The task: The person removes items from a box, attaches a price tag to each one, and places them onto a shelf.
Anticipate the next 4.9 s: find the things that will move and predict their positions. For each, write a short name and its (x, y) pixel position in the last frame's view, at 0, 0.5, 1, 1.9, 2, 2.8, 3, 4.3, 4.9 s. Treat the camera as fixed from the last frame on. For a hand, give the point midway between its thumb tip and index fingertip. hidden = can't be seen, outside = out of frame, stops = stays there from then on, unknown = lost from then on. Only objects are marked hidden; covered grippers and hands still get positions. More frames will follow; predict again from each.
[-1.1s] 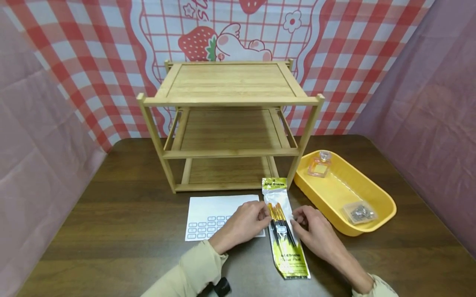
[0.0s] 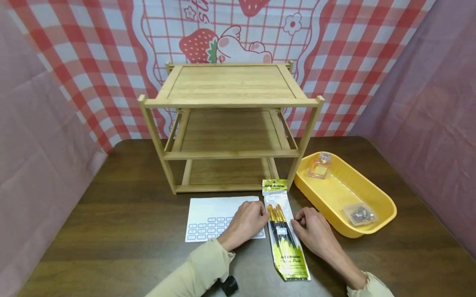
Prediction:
pack of artist brushes: (283, 229) (284, 229) (285, 229) (287, 221) (288, 220) (286, 214) (286, 213) (301, 192) (310, 175)
left hand: (268, 216) (267, 217) (272, 216) (278, 206) (279, 205) (282, 197) (282, 196) (245, 182) (200, 163)
right hand: (298, 220) (298, 222) (298, 221) (303, 215) (304, 214) (296, 222) (294, 223) (306, 210) (311, 195)

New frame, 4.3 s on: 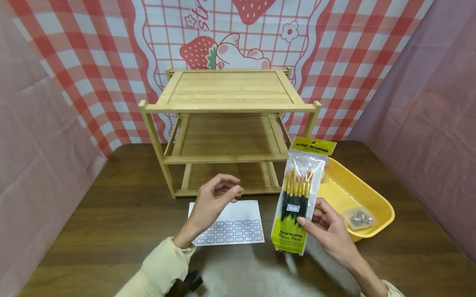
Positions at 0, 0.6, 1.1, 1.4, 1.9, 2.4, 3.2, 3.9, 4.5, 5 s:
pack of artist brushes: (300, 196) (308, 178) (308, 157) (307, 148) (305, 131) (304, 118) (294, 76) (275, 54) (262, 51) (256, 50)
left hand: (243, 185) (199, 167) (177, 159) (164, 154) (161, 151) (165, 149) stops
right hand: (304, 213) (309, 198) (309, 180) (307, 172) (306, 157) (303, 144) (294, 108) (282, 81) (272, 73) (266, 69)

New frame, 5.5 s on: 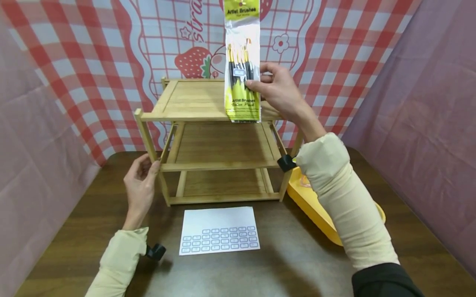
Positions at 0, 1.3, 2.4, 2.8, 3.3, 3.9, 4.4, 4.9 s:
pack of artist brushes: (242, 61) (235, 81) (231, 90) stops
left hand: (162, 158) (162, 158) (161, 159) (162, 158) (161, 160) (162, 160) (159, 169) (185, 180)
right hand: (253, 82) (246, 88) (248, 85) (256, 92) (266, 117) (283, 138) (299, 149) (313, 157)

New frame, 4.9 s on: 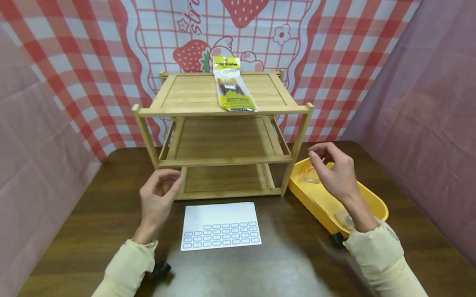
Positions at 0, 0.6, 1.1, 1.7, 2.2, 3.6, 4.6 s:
left hand: (185, 176) (213, 184) (241, 187) (262, 191) (279, 194) (303, 192) (307, 191)
right hand: (314, 152) (325, 159) (326, 161) (330, 165) (330, 167) (326, 166) (324, 169)

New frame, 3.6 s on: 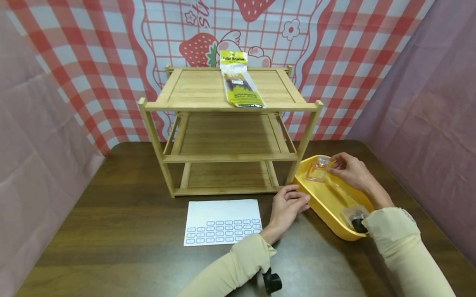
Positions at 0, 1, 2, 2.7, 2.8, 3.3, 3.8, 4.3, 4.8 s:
pink glass perfume bottle: (318, 171) (318, 171) (318, 170) (318, 171) (318, 171) (325, 164) (334, 160) (333, 168) (326, 174)
left hand: (308, 192) (312, 190) (311, 189) (311, 189) (312, 189) (312, 189) (314, 194) (306, 196) (285, 194)
right hand: (332, 166) (329, 168) (327, 170) (327, 170) (327, 170) (334, 163) (345, 160) (344, 169) (338, 175)

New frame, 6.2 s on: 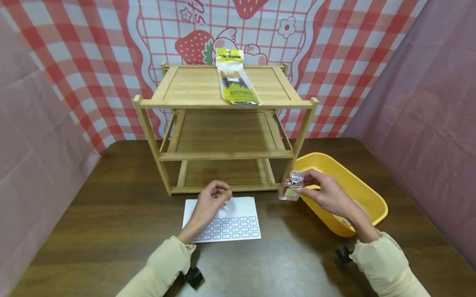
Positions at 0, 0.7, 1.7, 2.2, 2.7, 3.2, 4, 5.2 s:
pink glass perfume bottle: (291, 187) (278, 194) stops
left hand: (235, 189) (217, 191) (201, 191) (201, 192) (196, 192) (194, 194) (195, 200) (194, 203)
right hand: (300, 186) (286, 192) (282, 195) (283, 196) (285, 190) (284, 185) (250, 203) (253, 203)

